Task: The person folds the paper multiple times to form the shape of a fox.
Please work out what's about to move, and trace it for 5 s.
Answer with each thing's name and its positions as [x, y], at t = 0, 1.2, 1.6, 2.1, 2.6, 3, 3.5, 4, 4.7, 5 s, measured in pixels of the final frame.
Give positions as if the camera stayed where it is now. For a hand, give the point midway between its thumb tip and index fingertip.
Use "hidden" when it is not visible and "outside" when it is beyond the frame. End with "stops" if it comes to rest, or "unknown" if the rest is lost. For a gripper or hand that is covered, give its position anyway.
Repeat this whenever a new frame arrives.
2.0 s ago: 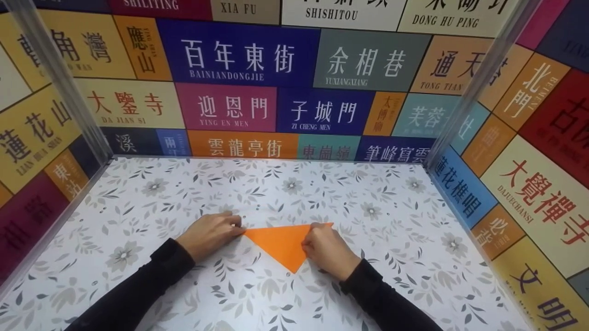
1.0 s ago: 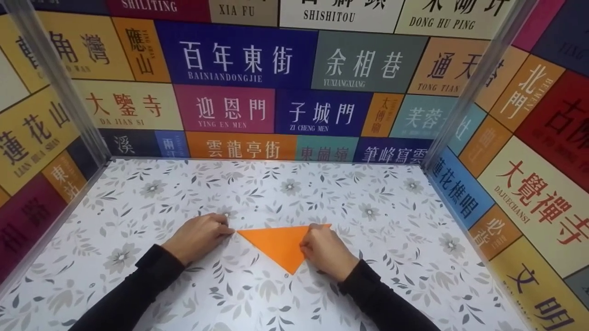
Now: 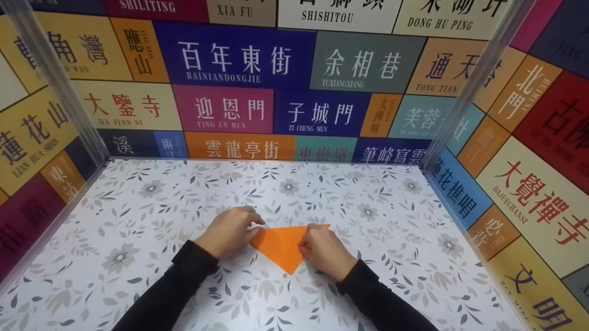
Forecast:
orange origami paper: [287, 245] [288, 245] [287, 245] [289, 244] [288, 240] [287, 233] [287, 221] [286, 218] [288, 225] [287, 227]
left hand: [269, 223] [284, 231] [284, 230] [286, 223] [286, 220] [284, 214] [286, 209] [286, 207] [292, 210] [292, 211]
right hand: [308, 243] [308, 242] [307, 242] [307, 243] [308, 232] [313, 215] [301, 205] [298, 207] stops

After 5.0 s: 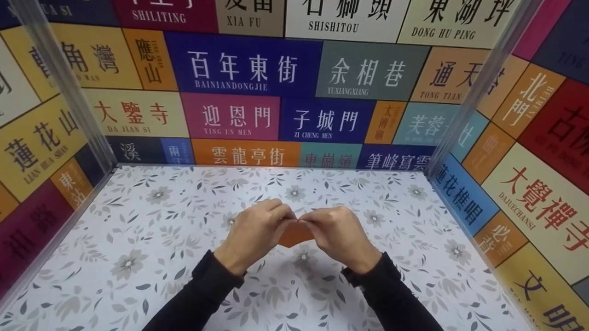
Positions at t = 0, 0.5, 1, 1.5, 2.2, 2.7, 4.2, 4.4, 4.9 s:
orange origami paper: [295, 233] [294, 234] [292, 234] [291, 235] [287, 229] [281, 219] [285, 218] [289, 224] [293, 230]
left hand: [300, 217] [299, 216] [297, 215] [297, 216] [291, 212] [280, 203] [283, 207] [289, 211] [297, 217]
right hand: [306, 217] [305, 216] [304, 216] [303, 217] [310, 214] [324, 205] [319, 201] [311, 208] [306, 220]

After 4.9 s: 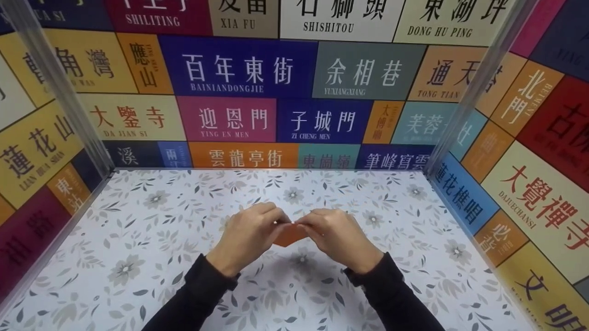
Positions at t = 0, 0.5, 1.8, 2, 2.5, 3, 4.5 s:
orange origami paper: [290, 234] [294, 236] [301, 225] [305, 221] [306, 221] [312, 215] [298, 242]
left hand: [294, 220] [298, 222] [280, 210] [274, 206] [271, 204] [257, 197] [285, 218]
right hand: [304, 223] [305, 223] [321, 212] [327, 209] [329, 208] [336, 204] [315, 223]

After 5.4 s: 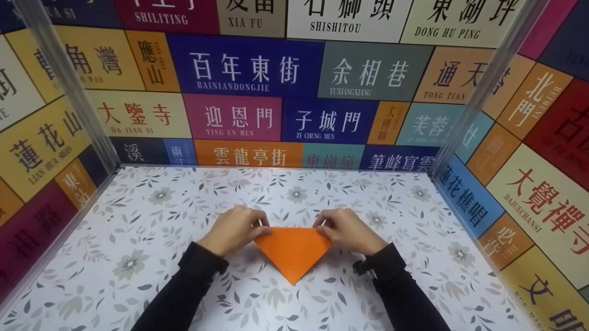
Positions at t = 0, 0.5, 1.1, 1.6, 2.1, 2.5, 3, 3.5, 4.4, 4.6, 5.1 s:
orange origami paper: [294, 249] [296, 257] [297, 260] [297, 259] [297, 260] [299, 260] [298, 256] [290, 250] stops
left hand: [276, 227] [270, 236] [264, 237] [264, 236] [281, 238] [294, 252] [293, 248] [288, 243] stops
right hand: [322, 225] [325, 233] [325, 237] [324, 237] [324, 235] [321, 234] [314, 243] [300, 266] [298, 267] [300, 267] [301, 262]

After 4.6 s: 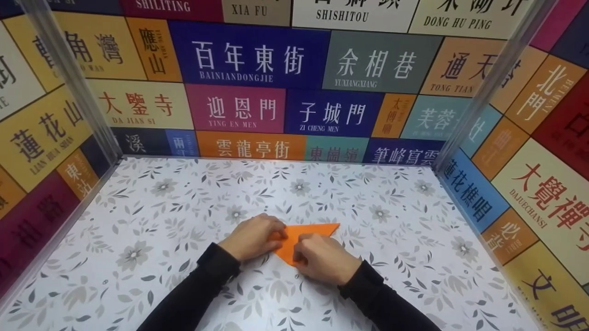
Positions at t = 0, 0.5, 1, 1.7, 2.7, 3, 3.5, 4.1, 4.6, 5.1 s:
right hand: [303, 259] [304, 255] [303, 250] [304, 240] [301, 228] stops

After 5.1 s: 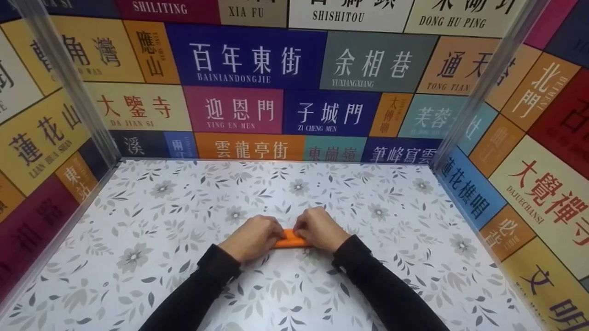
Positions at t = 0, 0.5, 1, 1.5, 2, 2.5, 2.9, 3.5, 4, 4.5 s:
left hand: [288, 234] [295, 236] [295, 241] [293, 242] [289, 244] [275, 246] [271, 246] [282, 239] [290, 241] [291, 240]

